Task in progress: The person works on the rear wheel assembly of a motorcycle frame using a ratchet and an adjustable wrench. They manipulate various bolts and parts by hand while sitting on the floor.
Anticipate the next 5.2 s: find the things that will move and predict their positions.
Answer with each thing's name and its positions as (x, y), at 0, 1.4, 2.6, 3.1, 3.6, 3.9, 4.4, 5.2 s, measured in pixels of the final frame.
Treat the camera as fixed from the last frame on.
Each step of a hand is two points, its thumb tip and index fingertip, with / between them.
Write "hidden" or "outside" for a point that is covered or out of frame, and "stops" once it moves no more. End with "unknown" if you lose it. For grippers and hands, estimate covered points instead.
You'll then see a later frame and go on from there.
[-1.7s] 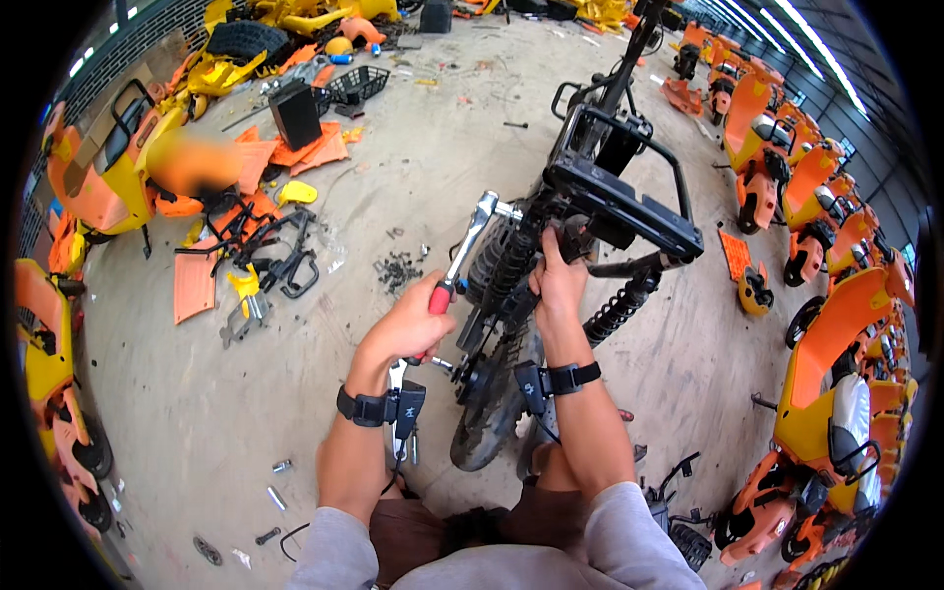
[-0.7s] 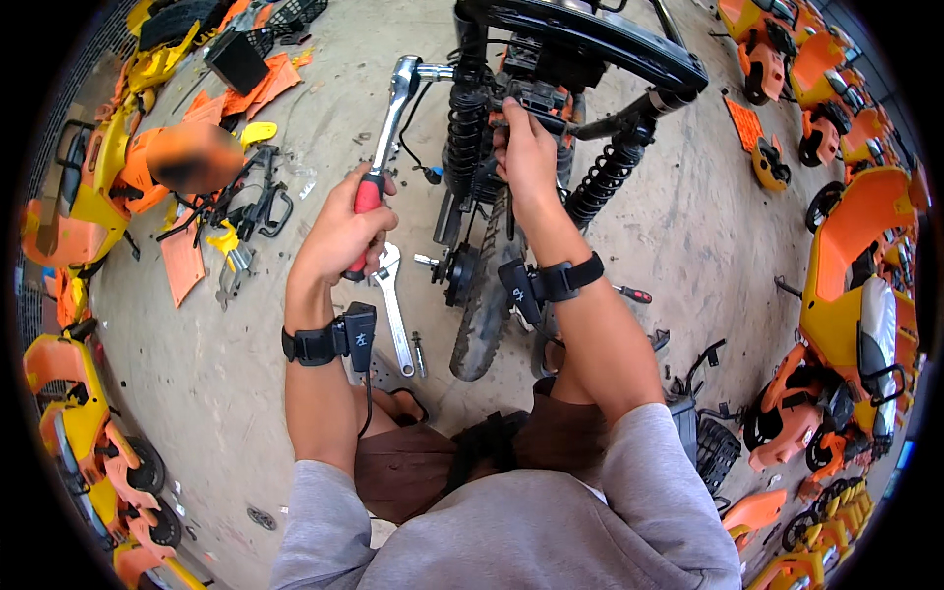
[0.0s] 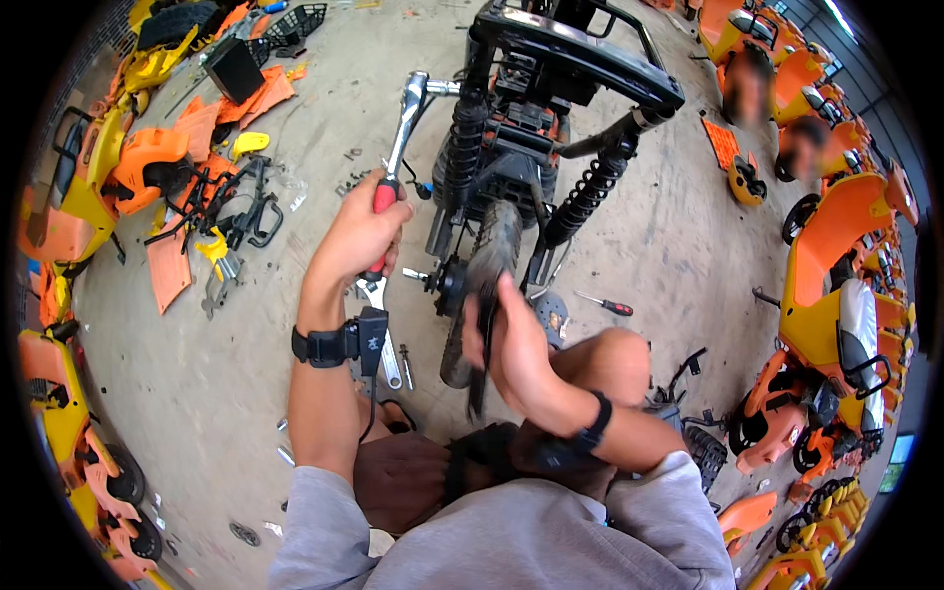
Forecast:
dark adjustable wrench: (482, 332) (504, 145) (521, 135) (523, 133) (525, 193) (493, 197) (503, 190) (524, 157)
left hand: (409, 204)/(405, 199) (395, 214)/(390, 201) (400, 222)/(397, 201) (399, 222)/(398, 201) (408, 218)/(406, 198) (407, 217)/(405, 197) (401, 221)/(400, 201) (399, 224)/(398, 202)
right hand: (505, 279)/(476, 310) (493, 128)/(505, 112) (504, 129)/(533, 92) (508, 125)/(525, 100) (553, 140)/(522, 141) (509, 166)/(477, 167) (493, 183)/(490, 153) (522, 148)/(527, 117)

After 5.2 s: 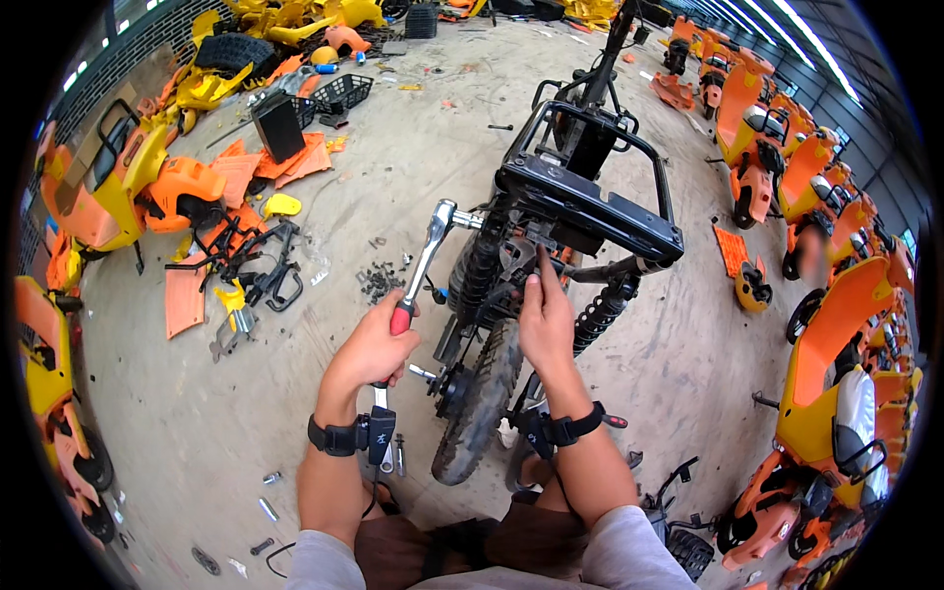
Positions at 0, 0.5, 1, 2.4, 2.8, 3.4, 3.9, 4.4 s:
dark adjustable wrench: (534, 288) (561, 293) (559, 285) (554, 289) (557, 292) (541, 291) (544, 300) (560, 288)
left hand: (414, 339)/(415, 317) (414, 338)/(415, 316) (411, 338)/(414, 317) (407, 333)/(408, 312) (407, 336)/(409, 312) (405, 332)/(407, 309) (401, 328)/(400, 289) (404, 328)/(407, 297)
right hand: (533, 280)/(541, 249) (553, 269)/(554, 237) (553, 263)/(548, 233) (529, 262)/(544, 247) (536, 264)/(546, 249) (539, 252)/(536, 258) (529, 260)/(527, 276) (527, 273)/(545, 252)

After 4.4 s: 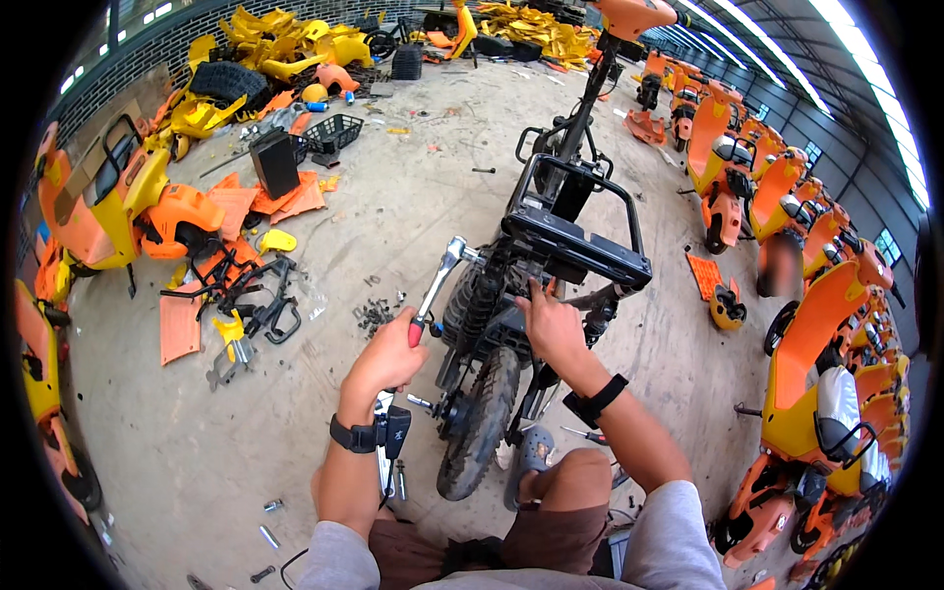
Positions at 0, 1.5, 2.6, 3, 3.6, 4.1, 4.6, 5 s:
right hand: (521, 301)/(535, 283) (541, 300)/(542, 284) (533, 284)/(526, 291) (524, 302)/(525, 292) (527, 295)/(531, 307) (533, 321)/(545, 288) (533, 306)/(541, 273) (537, 302)/(541, 270)

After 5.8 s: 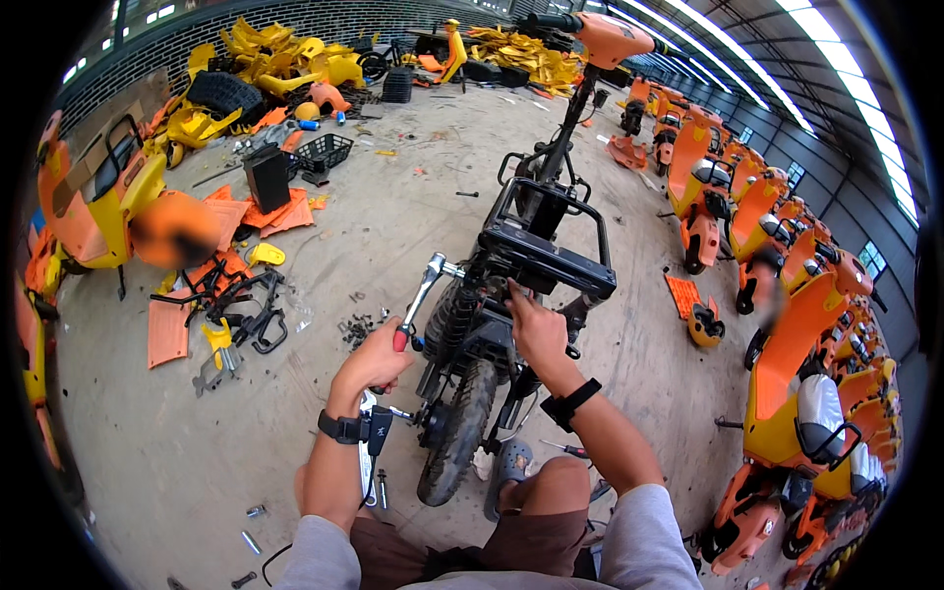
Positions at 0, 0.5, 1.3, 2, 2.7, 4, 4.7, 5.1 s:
right hand: (514, 305)/(512, 283) (507, 306)/(512, 284) (511, 298)/(506, 308) (511, 315)/(515, 288) (514, 307)/(513, 279) (509, 299)/(508, 290) (511, 309)/(515, 282) (511, 306)/(513, 283)

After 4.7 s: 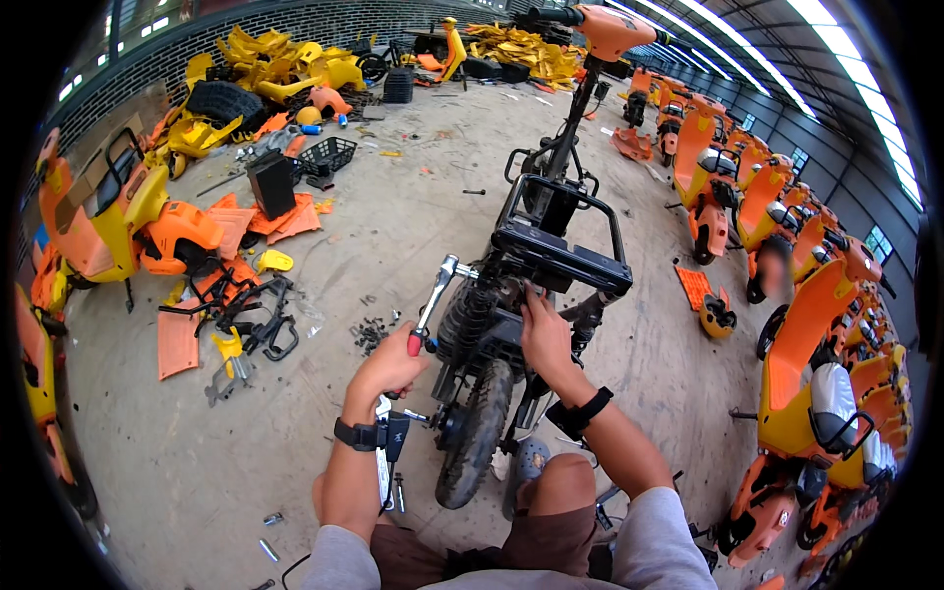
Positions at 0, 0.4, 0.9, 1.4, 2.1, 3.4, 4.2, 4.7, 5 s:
dark adjustable wrench: (540, 320) (541, 320) (532, 326) (530, 322) (529, 336) (524, 318) (524, 316) (530, 309) (531, 310)
right hand: (526, 309)/(529, 281) (526, 306)/(526, 282) (521, 298)/(511, 303) (512, 315)/(518, 293) (515, 338)/(523, 321) (513, 309)/(515, 290) (516, 308)/(520, 280) stops

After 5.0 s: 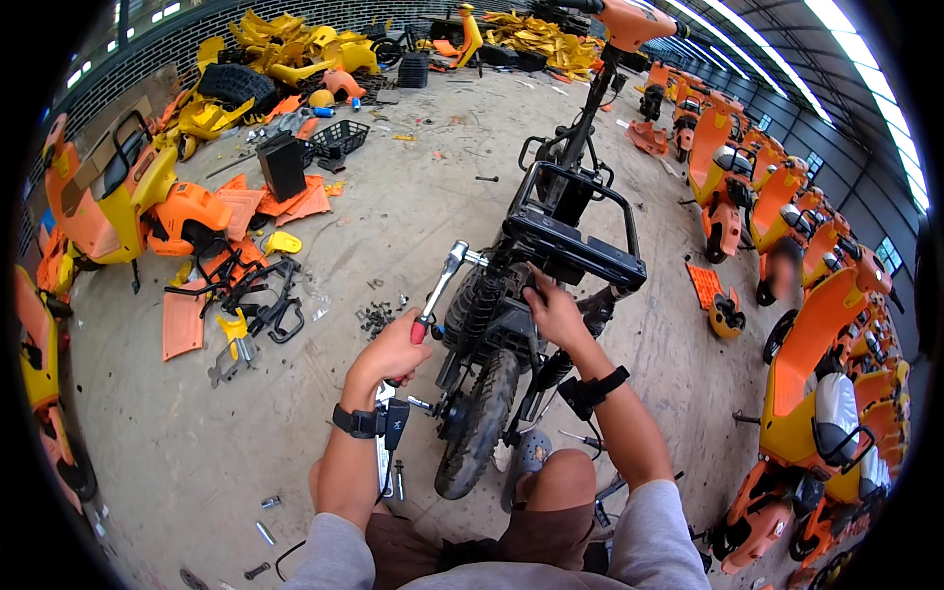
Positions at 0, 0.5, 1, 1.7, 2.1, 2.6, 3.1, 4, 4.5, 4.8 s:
left hand: (425, 352)/(424, 318) (425, 351)/(424, 325) (422, 350)/(421, 331) (421, 351)/(420, 323) (421, 349)/(421, 318) (422, 350)/(422, 318) (426, 343)/(424, 313) (433, 334)/(431, 320) (433, 340)/(430, 320) (440, 328)/(434, 312)
right hand: (527, 292)/(531, 262) (528, 287)/(529, 261) (523, 281)/(519, 280) (525, 275)/(527, 292) (526, 262)/(531, 303) (528, 264)/(535, 307) (523, 258)/(515, 304) (527, 258)/(536, 303) stops

